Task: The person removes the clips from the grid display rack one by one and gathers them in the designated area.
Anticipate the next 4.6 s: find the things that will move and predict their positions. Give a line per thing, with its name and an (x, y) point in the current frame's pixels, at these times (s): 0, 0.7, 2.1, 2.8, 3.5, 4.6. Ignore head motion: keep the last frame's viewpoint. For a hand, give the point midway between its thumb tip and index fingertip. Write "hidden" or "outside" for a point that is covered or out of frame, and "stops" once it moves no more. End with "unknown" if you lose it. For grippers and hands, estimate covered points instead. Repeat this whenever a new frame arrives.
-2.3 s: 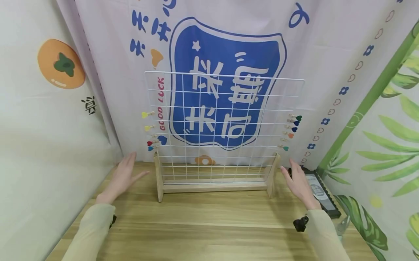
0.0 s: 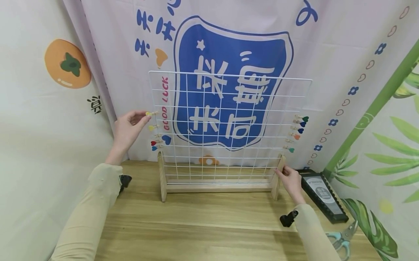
yellow heart clip: (151, 114) (151, 114) (142, 116) (172, 164) (199, 197) (203, 205)
left hand: (144, 115) (142, 115) (132, 116) (163, 165) (192, 195) (194, 203)

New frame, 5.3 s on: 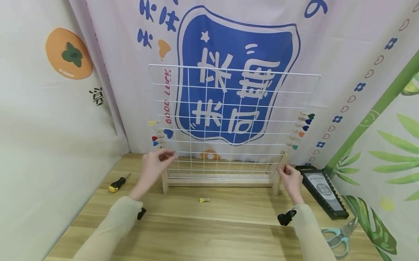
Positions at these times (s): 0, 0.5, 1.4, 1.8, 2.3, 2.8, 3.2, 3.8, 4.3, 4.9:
pale yellow heart clip: (155, 123) (155, 123) (154, 122) (148, 122) (154, 135) (180, 168) (189, 189) (193, 197) stops
left hand: (170, 155) (145, 124) (146, 123) (138, 124) (145, 138) (171, 169) (181, 188) (185, 197) (184, 199) (172, 179)

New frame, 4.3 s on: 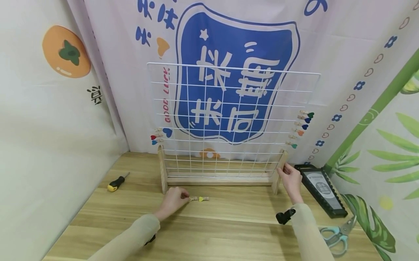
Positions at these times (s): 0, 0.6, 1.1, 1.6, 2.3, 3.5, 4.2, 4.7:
gray heart clip: (156, 133) (156, 133) (156, 133) (156, 133) (156, 132) (163, 150) (177, 190) (181, 198)
left hand: (184, 198) (171, 178) (147, 150) (146, 132) (146, 131) (153, 151) (169, 189) (173, 198)

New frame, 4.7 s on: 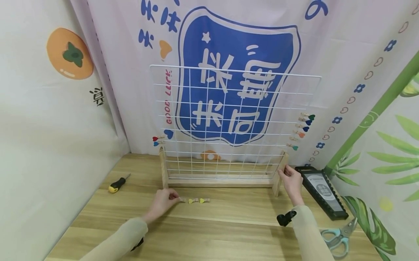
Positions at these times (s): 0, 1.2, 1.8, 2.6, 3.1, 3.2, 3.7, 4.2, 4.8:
red heart clip: (158, 138) (158, 138) (158, 138) (159, 139) (157, 138) (155, 137) (156, 141) (186, 175) (203, 203)
left hand: (174, 199) (153, 166) (148, 138) (149, 137) (148, 137) (146, 137) (146, 143) (177, 176) (195, 202)

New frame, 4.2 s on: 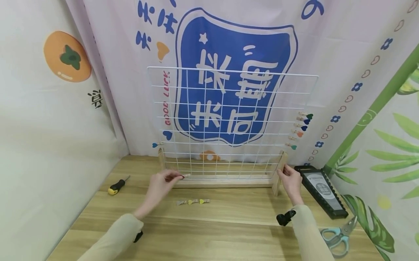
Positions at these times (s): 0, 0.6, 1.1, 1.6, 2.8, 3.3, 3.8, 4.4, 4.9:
red heart clip: (185, 176) (202, 204) (204, 210) stops
light blue heart clip: (157, 144) (157, 144) (157, 144) (157, 144) (157, 144) (157, 145) (157, 144) (152, 147) (172, 173)
left hand: (176, 177) (194, 203) (196, 208) (197, 210) (149, 152) (148, 144) (149, 144) (143, 148) (162, 175)

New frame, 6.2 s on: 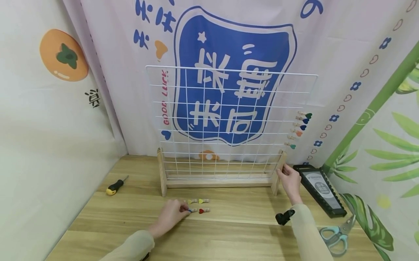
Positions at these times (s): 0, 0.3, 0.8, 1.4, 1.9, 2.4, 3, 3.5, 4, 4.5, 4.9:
left hand: (184, 212) (183, 210) (168, 181) (154, 156) (160, 159) (160, 162) (160, 164) (160, 163) (159, 165) stops
right hand: (274, 165) (274, 165) (274, 165) (274, 165) (274, 165) (274, 165) (274, 165) (282, 155) (302, 130) (304, 115) (304, 115)

